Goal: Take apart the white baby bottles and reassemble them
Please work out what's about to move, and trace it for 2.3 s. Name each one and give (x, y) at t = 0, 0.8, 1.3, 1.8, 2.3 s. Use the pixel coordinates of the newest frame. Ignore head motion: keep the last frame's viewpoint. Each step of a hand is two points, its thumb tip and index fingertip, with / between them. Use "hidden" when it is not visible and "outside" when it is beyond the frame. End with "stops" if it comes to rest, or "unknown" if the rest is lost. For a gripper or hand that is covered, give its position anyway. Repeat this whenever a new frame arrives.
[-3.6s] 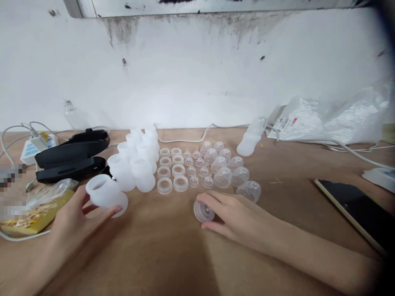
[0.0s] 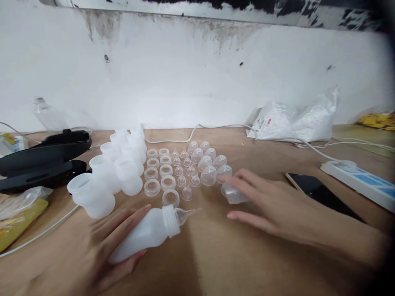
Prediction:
white baby bottle body: (141, 234) (173, 224) (167, 233) (145, 233) (122, 221)
screw ring with clear nipple: (175, 220) (202, 221) (204, 221) (208, 206) (199, 225)
clear dome bottle cap: (233, 192) (216, 193) stops
left hand: (138, 252)/(149, 210) (165, 240)/(174, 208) (167, 252)/(180, 214) (141, 242)/(146, 209) (125, 274)/(131, 256)
right hand: (232, 207)/(222, 184) (193, 214)/(190, 235) (202, 242)/(183, 199) (205, 220)/(184, 219) (191, 236)/(184, 215)

